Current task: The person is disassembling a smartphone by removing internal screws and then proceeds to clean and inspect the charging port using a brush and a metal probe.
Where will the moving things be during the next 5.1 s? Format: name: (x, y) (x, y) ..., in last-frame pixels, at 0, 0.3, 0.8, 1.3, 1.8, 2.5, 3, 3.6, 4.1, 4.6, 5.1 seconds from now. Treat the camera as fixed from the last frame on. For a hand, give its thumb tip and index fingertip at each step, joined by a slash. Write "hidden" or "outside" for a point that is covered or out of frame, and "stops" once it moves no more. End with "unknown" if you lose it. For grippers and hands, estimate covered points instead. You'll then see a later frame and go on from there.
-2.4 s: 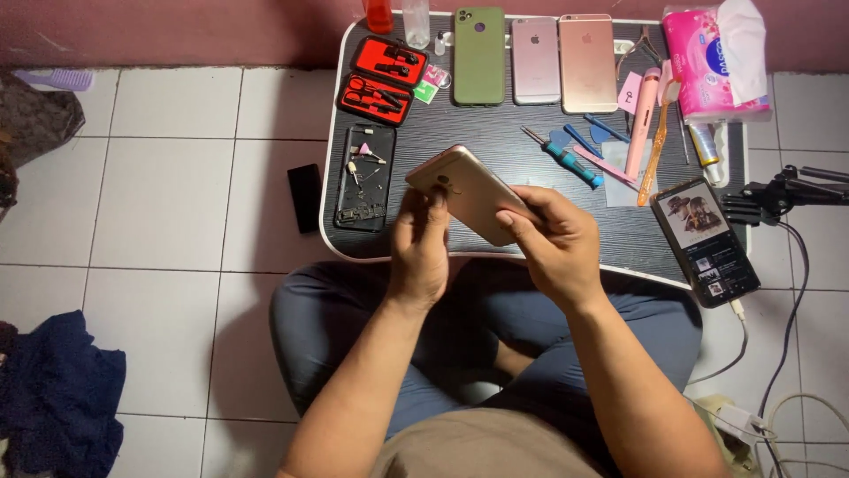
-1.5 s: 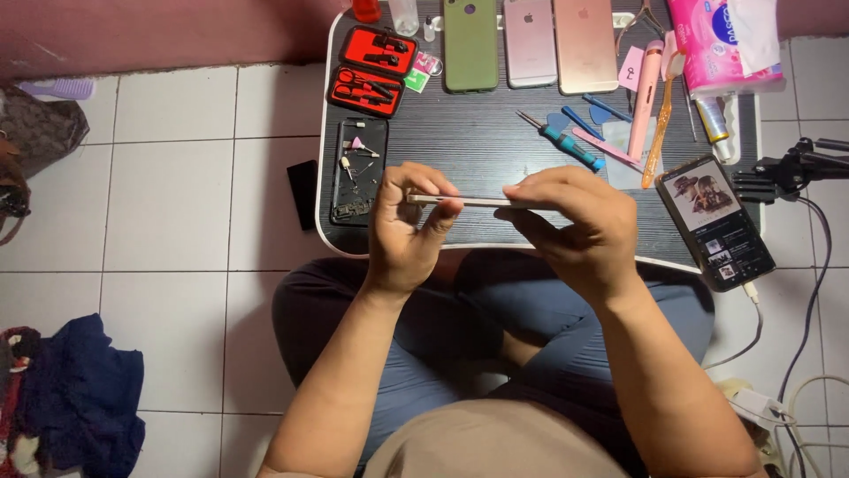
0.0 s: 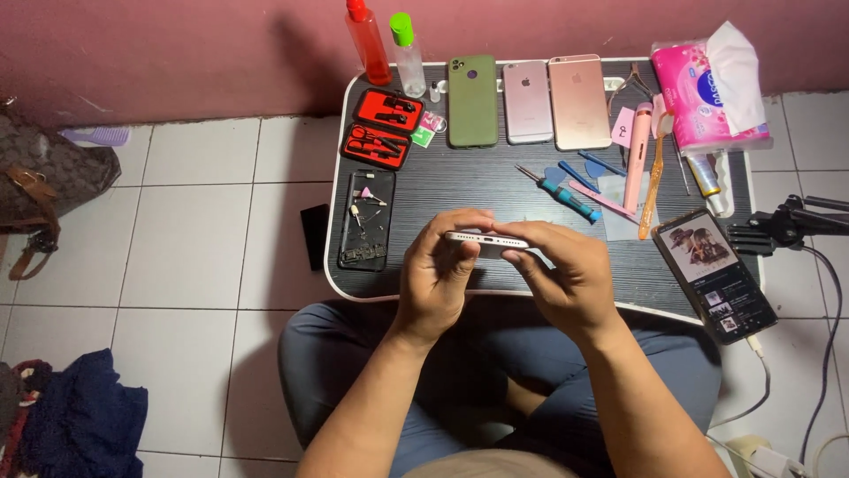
gold smartphone: (487, 242) (482, 248) (477, 238) (483, 246) (490, 244) (499, 253) (485, 247) (483, 247) (458, 241) (435, 282) (448, 305)
left hand: (478, 246)/(491, 225) (474, 250)/(485, 242) (415, 224)/(436, 219) (475, 244)/(467, 236) (460, 243)/(453, 241) (494, 258)/(495, 243) (454, 224)/(461, 218) (459, 238)/(469, 237) (459, 248)/(409, 188) (316, 261)/(388, 232) (446, 328)/(480, 258)
right hand: (503, 246)/(493, 230) (499, 255)/(489, 237) (485, 253)/(493, 202) (495, 253)/(493, 241) (502, 252)/(523, 222) (519, 250)/(503, 230) (523, 231)/(505, 225) (500, 255)/(491, 235) (492, 264)/(480, 245) (496, 289)/(480, 276) (550, 259)/(546, 231)

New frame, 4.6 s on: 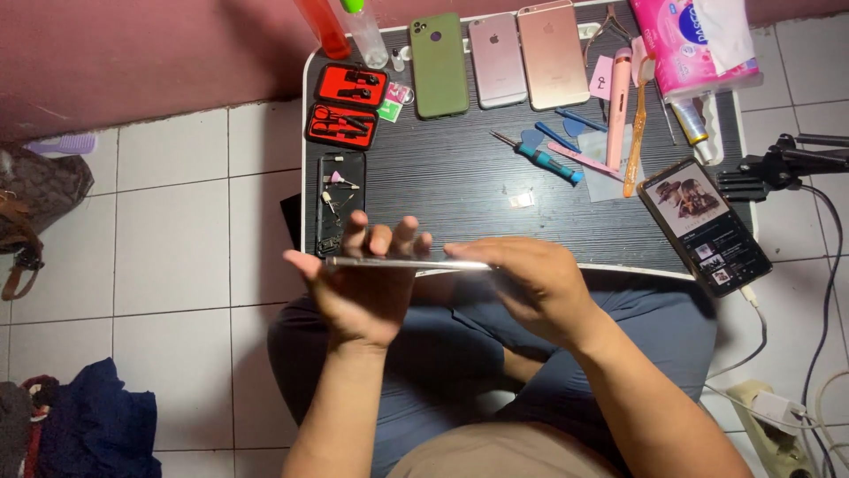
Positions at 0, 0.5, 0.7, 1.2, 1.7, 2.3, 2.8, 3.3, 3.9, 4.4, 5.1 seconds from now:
gold smartphone: (411, 264) (432, 285) (427, 241) (432, 199) (442, 201) (443, 200) (461, 205) (468, 204) (477, 205) (486, 215) (463, 196)
small SIM card tray: (521, 200) (521, 200) (528, 209) (515, 208) (496, 226) (486, 228) (468, 230) (472, 231) (491, 229) hidden hidden
left hand: (285, 255)/(358, 216) (429, 310)/(465, 232) (411, 235)/(448, 200) (426, 202)/(432, 180) (452, 208)/(435, 195) (450, 207)/(439, 190) (465, 212)/(449, 161) (474, 210)/(458, 164) (496, 214)/(466, 161) (498, 221)/(477, 171) (465, 198)/(465, 165)
right hand: (476, 266)/(457, 254) (536, 228)/(529, 198) (539, 212)/(539, 195) (527, 215)/(530, 210) (489, 230)/(487, 224) (493, 228)/(487, 225) (473, 235)/(483, 246) (482, 242)/(488, 243) (495, 248)/(507, 248) (495, 247)/(509, 251) (473, 230)/(469, 235)

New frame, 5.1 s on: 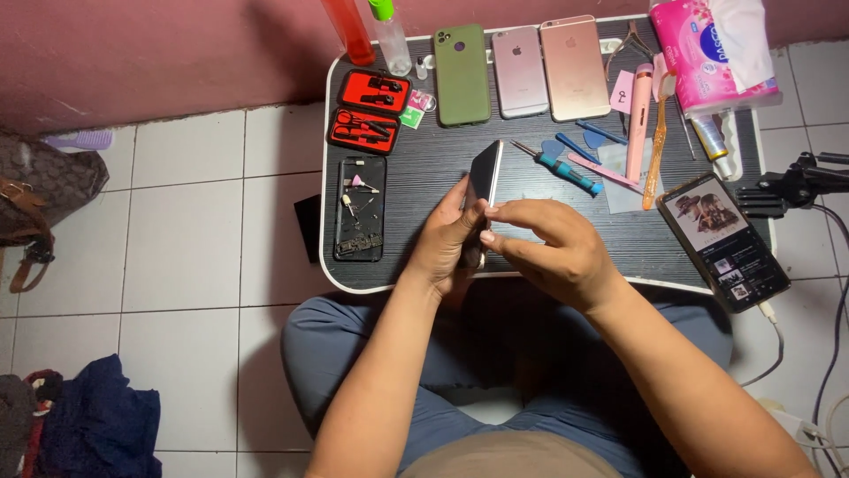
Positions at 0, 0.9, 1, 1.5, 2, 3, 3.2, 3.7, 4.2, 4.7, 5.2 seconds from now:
gold smartphone: (483, 200) (479, 200) (481, 201) (478, 208) (445, 228) (373, 267) (372, 263) (395, 263) (395, 264) (385, 263) (380, 265)
teal-handled screwdriver: (562, 170) (562, 170) (562, 170) (562, 170) (565, 183) (534, 182) stops
thin black screwdriver: hidden hidden hidden hidden hidden hidden hidden (491, 129) (548, 132) (541, 135) (535, 137)
left hand: (484, 203)/(482, 170) (480, 199)/(477, 167) (483, 197)/(478, 162) (486, 208)/(475, 167) (446, 227)/(451, 188) (358, 277)/(371, 231) (355, 270)/(375, 228) (384, 268)/(397, 228) (388, 271)/(400, 231) (372, 267)/(391, 224) (367, 269)/(388, 226)
right hand: (494, 235)/(489, 240) (494, 234)/(486, 233) (499, 233)/(488, 230) (531, 226)/(533, 201) (579, 204)/(586, 190) (374, 121)/(378, 116) (384, 121)/(387, 115) (494, 135)/(485, 127) (554, 145)/(533, 136) (384, 133)/(381, 124) (384, 136)/(391, 134)

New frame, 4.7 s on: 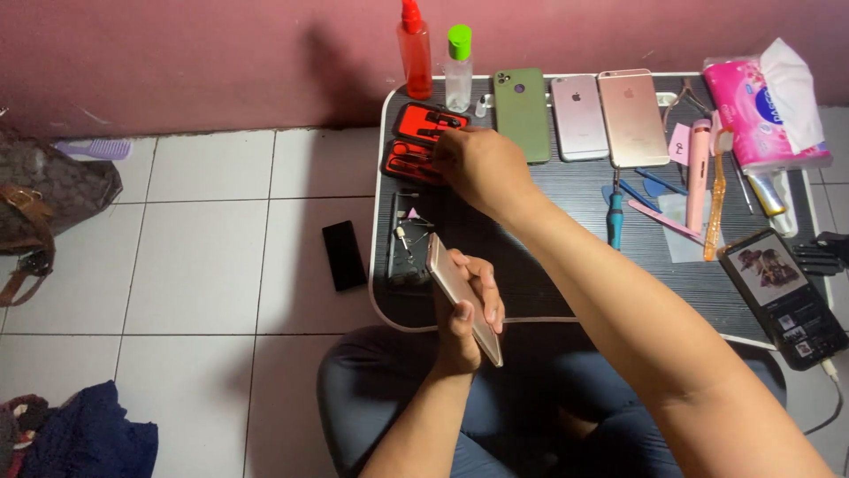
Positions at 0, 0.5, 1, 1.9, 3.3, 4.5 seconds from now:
gold smartphone: (464, 299) (461, 300) (466, 306) (389, 303) (535, 269) (554, 280)
thin black screwdriver: (626, 182) (619, 183) (611, 185) (499, 190) (564, 178) (571, 186)
left hand: (460, 303)/(464, 258) (457, 305)/(462, 260) (464, 313)/(466, 260) (367, 291)/(380, 281) (541, 261)/(533, 220) (562, 265)/(557, 218)
right hand: (445, 165)/(442, 156) (438, 168)/(444, 166) (617, 202)/(607, 199) (498, 193)/(496, 184) (559, 204)/(576, 140) (575, 179)/(577, 151)

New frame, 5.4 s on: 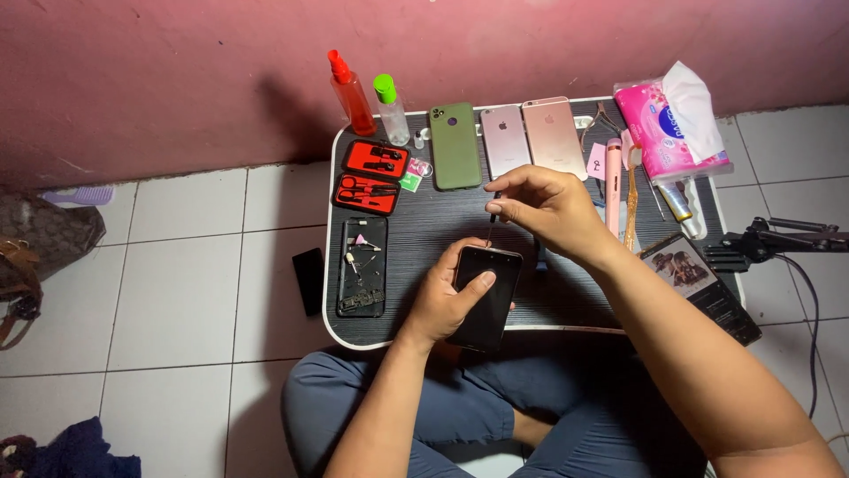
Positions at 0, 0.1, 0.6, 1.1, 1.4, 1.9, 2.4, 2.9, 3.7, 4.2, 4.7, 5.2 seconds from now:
gold smartphone: (484, 297) (486, 297) (486, 298) (483, 296) (483, 296) (484, 296) (483, 295) (480, 295) (483, 293) (469, 298) (418, 333) (420, 332)
thin black screwdriver: (494, 215) (491, 212) (487, 213) (489, 210) (488, 209) (489, 210) (485, 210) (486, 205) (486, 207) (483, 169) hidden hidden
left hand: (504, 283)/(494, 246) (510, 283)/(499, 247) (507, 283)/(498, 247) (504, 278)/(493, 242) (503, 277)/(491, 242) (500, 278)/(490, 243) (505, 278)/(494, 242) (502, 276)/(493, 241) (503, 276)/(494, 244) (488, 276)/(477, 241) (421, 304)/(409, 264) (424, 303)/(412, 261)
right hand: (494, 209)/(492, 187) (488, 209)/(483, 182) (481, 215)/(478, 180) (488, 214)/(489, 179) (487, 212)/(486, 177) (483, 217)/(486, 178) (476, 220)/(478, 179) (477, 216)/(479, 169) (475, 212)/(480, 173) (475, 174)/(483, 138) (386, 222)/(369, 189) (381, 228)/(366, 196)

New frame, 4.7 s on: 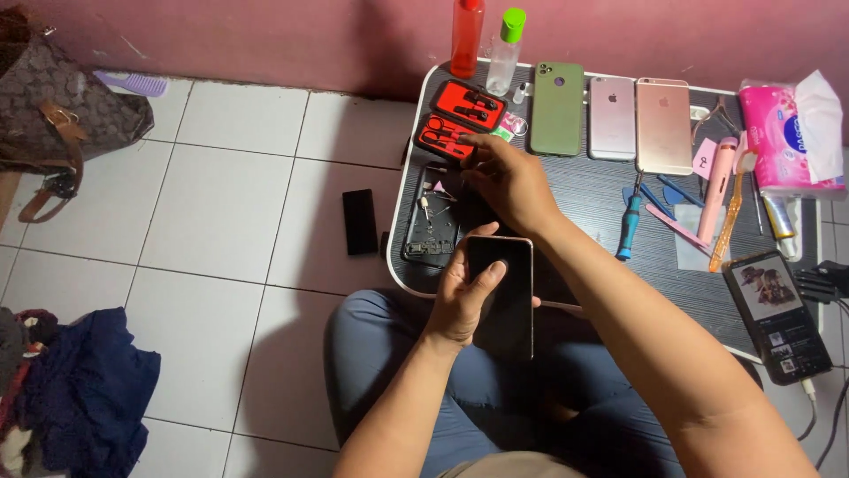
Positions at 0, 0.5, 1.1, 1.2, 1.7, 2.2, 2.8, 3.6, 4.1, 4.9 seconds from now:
gold smartphone: (500, 296) (502, 296) (553, 285) (564, 284) (585, 284) (588, 277) stops
thin black screwdriver: hidden hidden (618, 201) (623, 204) (644, 207) (626, 198) (615, 193) (608, 192) (610, 188) (612, 186)
left hand: (512, 267)/(503, 224) (515, 267)/(507, 222) (567, 272)/(567, 235) (578, 269)/(582, 234) (603, 268)/(607, 233) (611, 261)/(615, 225) (608, 260)/(609, 229) (614, 257)/(609, 226) stops
right hand: (469, 178)/(463, 138) (463, 183)/(458, 146) (609, 215)/(630, 159) (616, 216)/(640, 159) (637, 219)/(660, 162) (641, 181)/(640, 158) (615, 191)/(630, 163) (614, 185)/(616, 157) stops

